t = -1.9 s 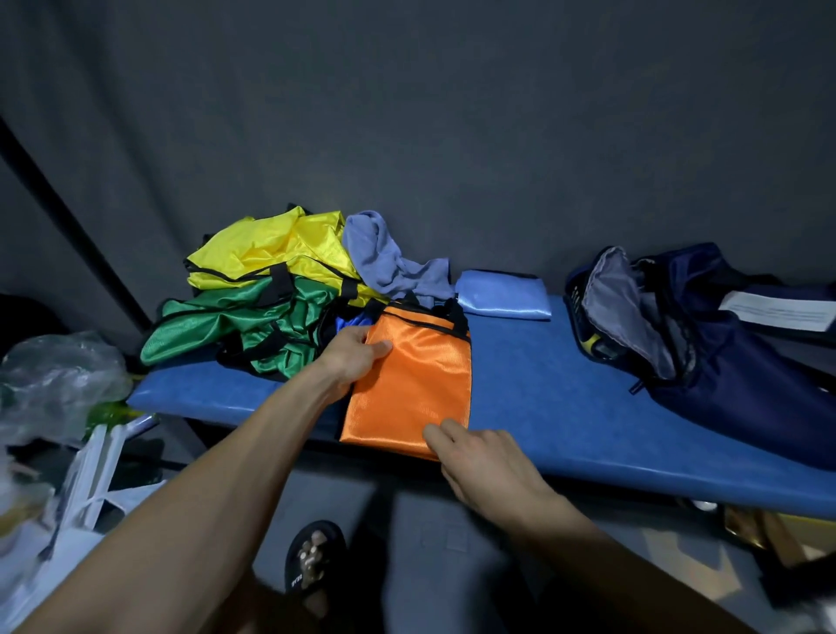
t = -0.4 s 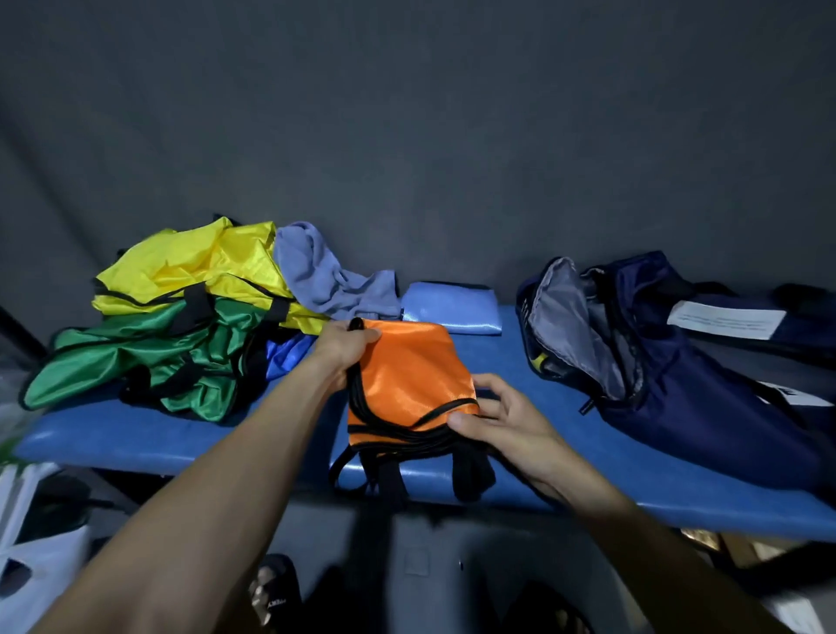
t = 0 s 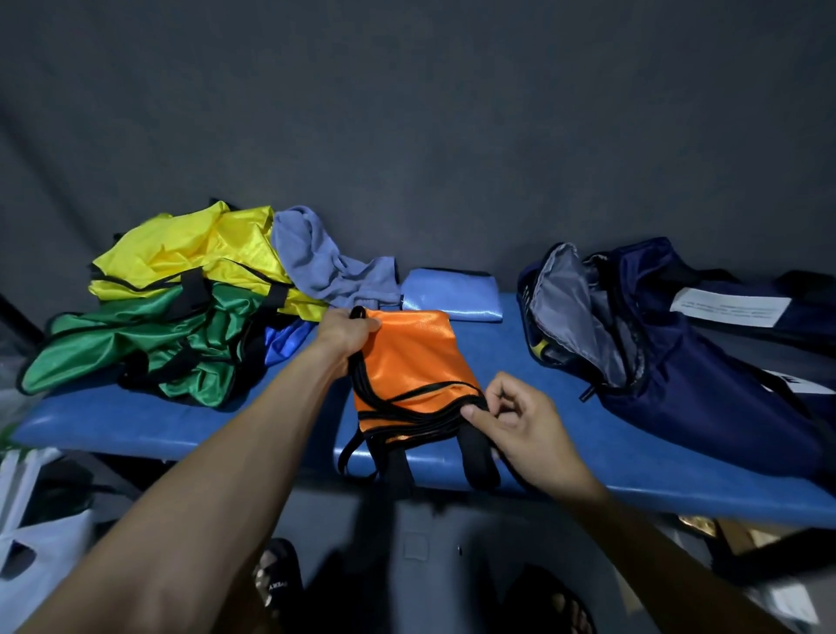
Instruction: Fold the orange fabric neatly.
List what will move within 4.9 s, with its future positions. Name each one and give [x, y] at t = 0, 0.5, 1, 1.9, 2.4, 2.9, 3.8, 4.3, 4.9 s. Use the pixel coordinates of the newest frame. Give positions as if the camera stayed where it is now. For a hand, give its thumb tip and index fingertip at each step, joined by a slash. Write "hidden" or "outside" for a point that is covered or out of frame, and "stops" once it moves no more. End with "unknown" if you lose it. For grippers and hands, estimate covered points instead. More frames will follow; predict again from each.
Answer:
orange fabric with black trim: [415, 376] [418, 381] [416, 381] [425, 375] [433, 376] [419, 392] stops
left hand: [378, 321]/[370, 324] [380, 314]/[379, 325] [390, 329]/[364, 308] [439, 433]/[464, 421] [439, 448]/[432, 456] [367, 460]/[334, 446] [357, 501]/[379, 487] [352, 506]/[347, 494] [371, 475]/[374, 486]
right hand: [465, 410]/[501, 418] [459, 433]/[462, 407] [456, 444]/[438, 419] [479, 478]/[453, 451] [458, 422]/[464, 407] [452, 422]/[455, 439] [413, 477]/[405, 412] [411, 478]/[400, 399] [412, 478]/[392, 401]

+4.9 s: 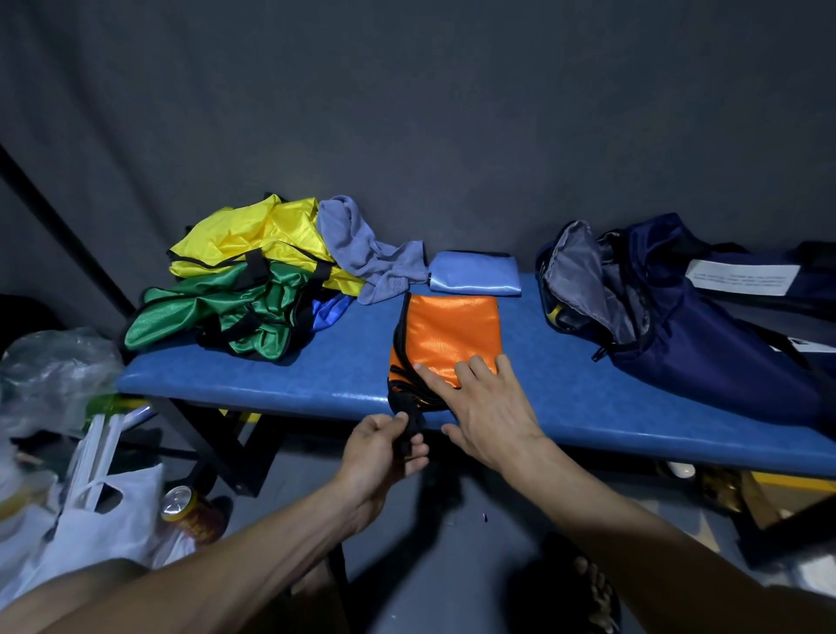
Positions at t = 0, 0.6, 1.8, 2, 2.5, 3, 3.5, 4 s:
left hand: [405, 414]/[407, 423] [397, 432]/[414, 415] [422, 357]/[396, 369] [413, 355]/[421, 358] [426, 359]/[423, 345] [421, 357]/[408, 358] [415, 385]/[402, 388] [409, 322]/[378, 350]
right hand: [440, 418]/[422, 351] [438, 417]/[419, 353] [453, 411]/[425, 366] [449, 399]/[421, 359] [457, 404]/[432, 348] [474, 392]/[451, 363] [499, 378]/[483, 366] [475, 319]/[475, 337]

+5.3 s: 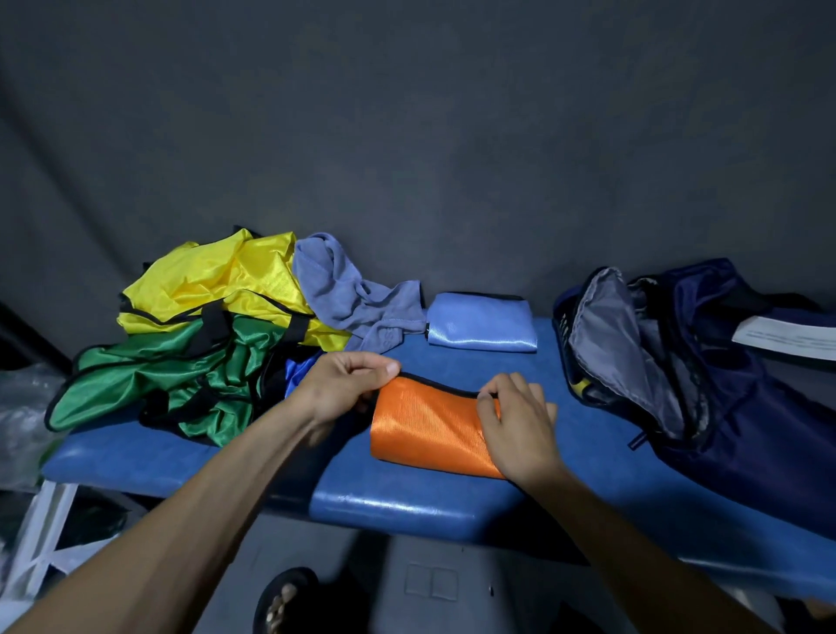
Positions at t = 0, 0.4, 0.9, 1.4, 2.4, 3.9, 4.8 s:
orange fabric with black trim: [441, 426] [442, 428] [440, 423] [447, 429] [454, 426] [486, 300] [487, 302]
left hand: [397, 371]/[399, 371] [400, 372]/[412, 385] [391, 376]/[412, 371] [430, 369]/[447, 360] [433, 398]/[437, 371] [463, 277]/[467, 278] [474, 308]/[468, 292]
right hand: [486, 391]/[483, 403] [486, 389]/[483, 402] [494, 384]/[485, 401] [491, 384]/[487, 397] [474, 375]/[489, 375] [488, 317]/[491, 282] [494, 309]/[498, 284]

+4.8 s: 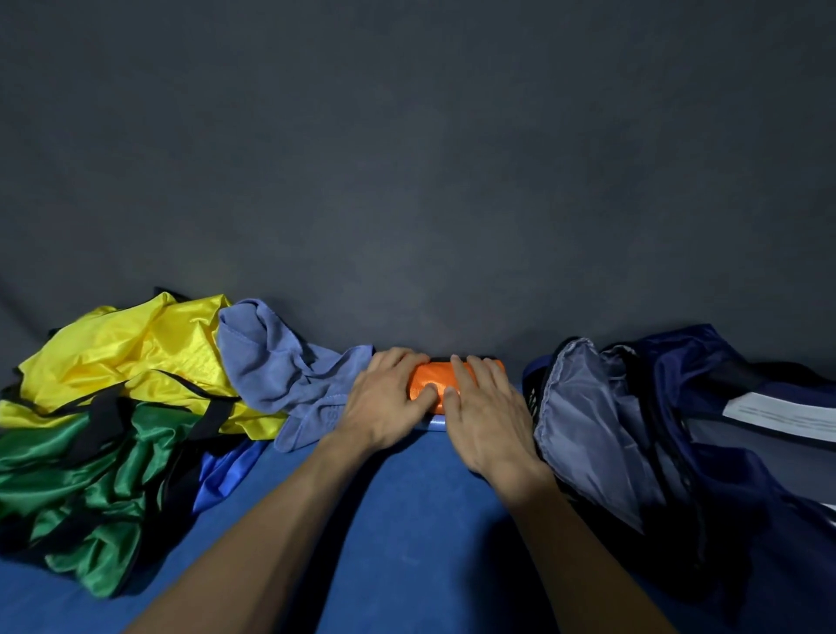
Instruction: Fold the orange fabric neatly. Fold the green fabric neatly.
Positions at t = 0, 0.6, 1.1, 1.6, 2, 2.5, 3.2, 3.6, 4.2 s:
orange fabric with black trim: [441, 382] [436, 385] [439, 382] [430, 385] [431, 387] [399, 457] stops
green fabric with black trim: [94, 486] [94, 486] [94, 486] [94, 486] [94, 486] [94, 486] [116, 539] [332, 542] [399, 542]
left hand: [430, 383]/[427, 359] [419, 372]/[416, 357] [444, 398]/[444, 360] [447, 421]/[430, 356] [446, 423]/[429, 353] [281, 395]/[289, 381] outside/[27, 456] [135, 431]/[212, 397] [150, 418]/[199, 413]
right hand: [453, 383]/[459, 350] [462, 371]/[466, 358] [459, 381]/[469, 352] [460, 381]/[468, 364] [456, 388]/[469, 363] [387, 412]/[399, 370] [202, 610]/[225, 515] [330, 542]/[312, 508] [422, 537]/[414, 521]

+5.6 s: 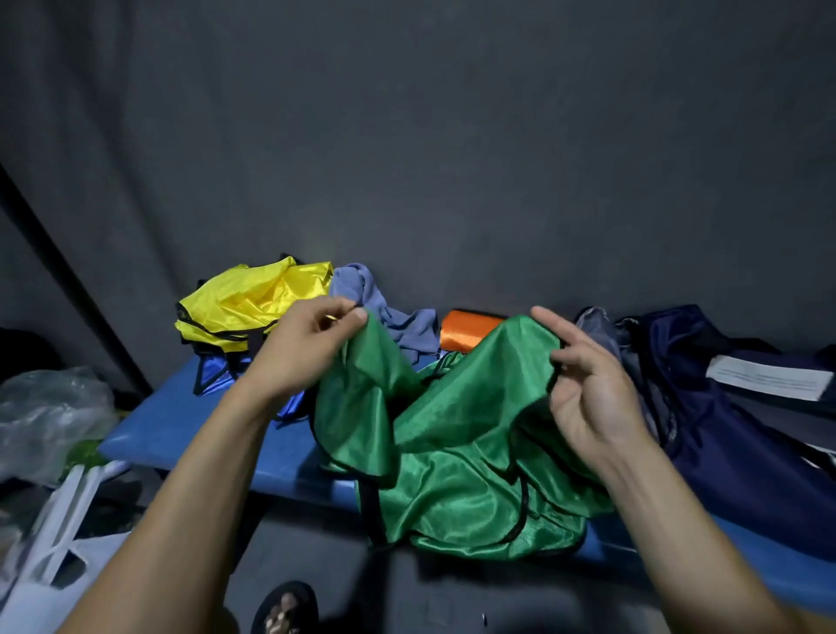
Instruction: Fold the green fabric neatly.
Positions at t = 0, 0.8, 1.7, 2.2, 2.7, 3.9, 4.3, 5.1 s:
green fabric with black trim: [460, 438] [467, 472] [461, 471] [442, 450] [435, 467] [449, 471] [458, 472] [462, 445]
left hand: [366, 311]/[363, 335] [487, 402]/[455, 400] [429, 420]/[413, 425] [340, 357]/[338, 366] [433, 358]/[436, 343] [443, 363]/[450, 364] [459, 435]/[427, 442] [313, 445]/[305, 449]
right hand: [542, 357]/[527, 314] [472, 353]/[481, 376] [469, 389]/[508, 416] [493, 381]/[542, 405] [450, 404]/[444, 399] [466, 321]/[493, 325] [491, 297]/[514, 306] [601, 308]/[627, 320]

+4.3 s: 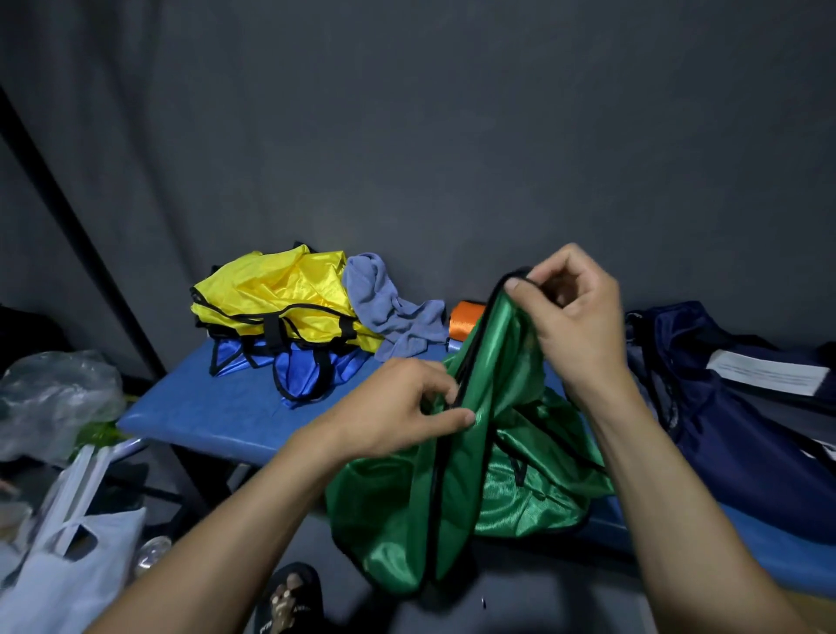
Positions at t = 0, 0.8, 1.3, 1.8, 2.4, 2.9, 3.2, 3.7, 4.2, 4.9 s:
green fabric with black trim: [470, 451] [471, 434] [457, 431] [450, 176] [491, 274] [448, 295] [459, 316] [441, 336] [453, 336] [425, 432]
left hand: [475, 412]/[443, 418] [330, 423]/[323, 426] [310, 378]/[309, 372] outside outside outside [221, 9]/[233, 29] [205, 53]/[230, 91] [236, 71]/[245, 136] [449, 234]/[432, 262]
right hand: [509, 281]/[531, 290] [613, 295]/[638, 306] [609, 321]/[621, 318] outside outside [831, 26]/outside [749, 89]/[700, 90] [721, 125]/[700, 166] [712, 122]/[661, 148] [457, 233]/[458, 268]

